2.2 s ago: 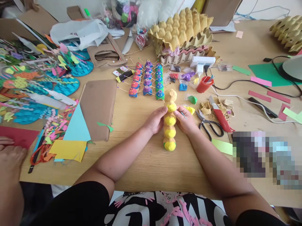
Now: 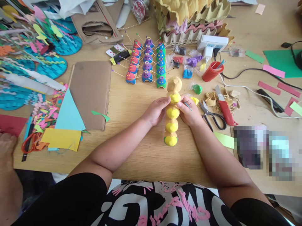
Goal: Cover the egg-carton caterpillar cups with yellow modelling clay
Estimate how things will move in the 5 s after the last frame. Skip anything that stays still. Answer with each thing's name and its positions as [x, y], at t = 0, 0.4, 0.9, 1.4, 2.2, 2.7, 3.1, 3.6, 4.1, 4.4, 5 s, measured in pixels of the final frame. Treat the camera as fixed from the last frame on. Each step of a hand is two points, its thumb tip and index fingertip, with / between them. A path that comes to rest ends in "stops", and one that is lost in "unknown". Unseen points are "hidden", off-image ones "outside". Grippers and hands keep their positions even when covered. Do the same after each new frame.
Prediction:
left hand: [171, 95]/[174, 101] [173, 99]/[175, 100] [172, 98]/[174, 99] [172, 99]/[175, 100] [174, 102]/[170, 96] [174, 104]/[173, 91] [174, 104]/[173, 93] [174, 103]/[172, 92] [174, 103]/[170, 95] [172, 101]/[173, 93] [171, 97]/[171, 96]
right hand: [177, 102]/[178, 103] [177, 100]/[176, 102] [178, 100]/[177, 104] [178, 103]/[177, 104] [181, 98]/[179, 104] [181, 97]/[180, 105] [180, 98]/[180, 105] [179, 98]/[180, 105] [176, 100]/[178, 107] [180, 98]/[180, 105] [177, 99]/[180, 107]

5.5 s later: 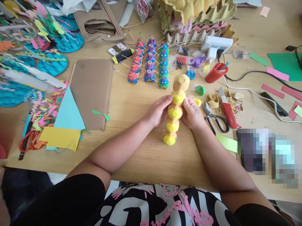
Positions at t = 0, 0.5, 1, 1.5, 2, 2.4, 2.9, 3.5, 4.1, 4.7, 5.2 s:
egg-carton strip with yellow clay: [175, 111] [173, 113] [171, 112] [174, 117] [174, 118] stops
thin blue sculpting tool: [193, 108] [192, 108] [189, 99] [193, 102] stops
left hand: [171, 95]/[175, 100] [170, 94]/[175, 101] [169, 92]/[172, 97] [176, 97]/[175, 103] [178, 100]/[175, 107] [177, 99]/[175, 106] [178, 100]/[175, 108] [178, 100]/[174, 109] stops
right hand: [185, 99]/[181, 102] [182, 100]/[179, 104] [196, 91]/[189, 96] [188, 98]/[190, 101] [183, 97]/[186, 101] [182, 98]/[186, 102] [180, 101]/[184, 105] [181, 99]/[185, 104] [179, 101]/[184, 105] [181, 100]/[185, 105] [178, 100]/[183, 104]

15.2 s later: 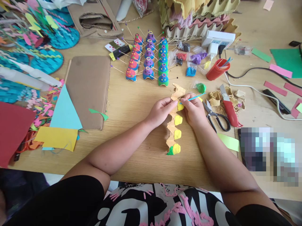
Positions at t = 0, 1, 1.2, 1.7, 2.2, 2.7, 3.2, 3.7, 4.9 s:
right hand: [179, 97]/[185, 102] [179, 97]/[185, 102] [179, 98]/[186, 101] [185, 94]/[187, 101] [183, 94]/[185, 100] [184, 94]/[185, 100] [182, 95]/[184, 101] [181, 97]/[183, 100] [181, 98]/[183, 101]

